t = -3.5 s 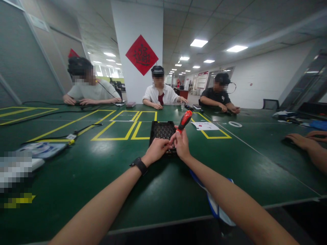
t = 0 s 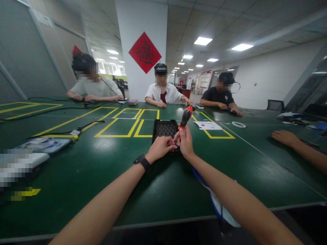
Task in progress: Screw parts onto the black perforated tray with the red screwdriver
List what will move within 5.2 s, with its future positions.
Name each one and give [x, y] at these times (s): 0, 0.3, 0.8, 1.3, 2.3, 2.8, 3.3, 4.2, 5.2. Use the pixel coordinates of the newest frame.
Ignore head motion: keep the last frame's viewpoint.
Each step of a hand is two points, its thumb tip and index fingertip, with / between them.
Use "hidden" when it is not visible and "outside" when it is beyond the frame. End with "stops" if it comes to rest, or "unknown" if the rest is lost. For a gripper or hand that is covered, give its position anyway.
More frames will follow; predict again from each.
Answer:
left hand: [176, 147]/[174, 146] [174, 145]/[174, 146] [174, 145]/[173, 146] [174, 145]/[173, 146] [174, 145]/[173, 146] [175, 146]/[173, 145] [176, 146]/[174, 144] [174, 143]/[175, 144] [171, 132]/[174, 136]

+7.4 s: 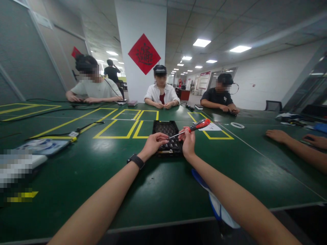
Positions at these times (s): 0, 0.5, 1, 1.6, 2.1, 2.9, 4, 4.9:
red and black screwdriver: [191, 129] [189, 128] [184, 129] stops
left hand: [169, 142]/[169, 137] [170, 143]/[169, 139] [166, 134]/[168, 144] [167, 136]/[169, 147] [166, 136]/[168, 148] [166, 135]/[169, 147] [172, 145]/[170, 145] [167, 135]/[169, 142]
right hand: [188, 130]/[185, 128] [186, 130]/[184, 128] [181, 131]/[180, 130] [180, 131]/[179, 130] [182, 131]/[180, 130] [184, 130]/[182, 129] [181, 133]/[178, 129] [183, 131]/[181, 129]

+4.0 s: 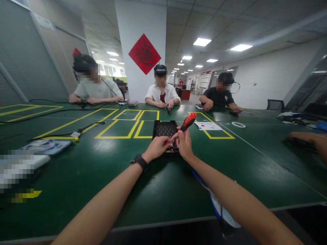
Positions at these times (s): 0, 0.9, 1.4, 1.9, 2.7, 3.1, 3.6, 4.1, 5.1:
red and black screwdriver: [183, 129] [184, 128] [189, 130] [189, 130] [188, 129] [186, 128] [188, 126] stops
left hand: [172, 145]/[171, 145] [167, 135]/[169, 142] [172, 147]/[170, 143] [171, 147]/[170, 144] [171, 138]/[169, 142] [168, 135]/[169, 146] [168, 135]/[169, 147] [170, 139]/[170, 145] [171, 148]/[171, 147]
right hand: [181, 133]/[178, 129] [183, 131]/[181, 128] [188, 129]/[187, 130] [188, 129]/[186, 130] [187, 129]/[185, 130] [184, 130]/[182, 130] [186, 130]/[184, 130] stops

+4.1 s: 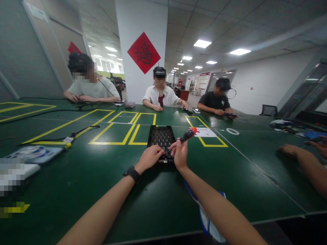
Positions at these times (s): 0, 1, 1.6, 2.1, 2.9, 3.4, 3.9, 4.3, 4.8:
red and black screwdriver: [182, 140] [183, 141] [175, 134] [176, 137] [177, 139] [175, 139] [174, 138] [177, 139] [177, 140]
left hand: [164, 151]/[164, 155] [164, 158]/[164, 157] [168, 153]/[166, 152] [167, 155]/[166, 153] [168, 155]/[167, 153] [168, 156]/[167, 153] [168, 156]/[165, 154] [167, 155]/[168, 153] [165, 151]/[167, 149]
right hand: [179, 142]/[178, 140] [181, 143]/[179, 142] [172, 136]/[172, 136] [175, 142]/[172, 138] [175, 143]/[172, 140] stops

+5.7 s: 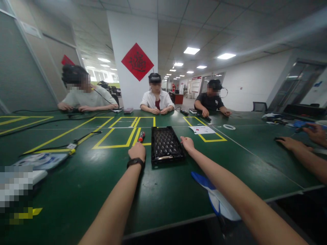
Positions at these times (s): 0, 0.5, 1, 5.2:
black perforated tray: [166, 144] [196, 146] [226, 148] [232, 151]
left hand: [140, 146]/[139, 147] [141, 145]/[139, 148] [145, 144]/[142, 148] [146, 147]/[142, 152]

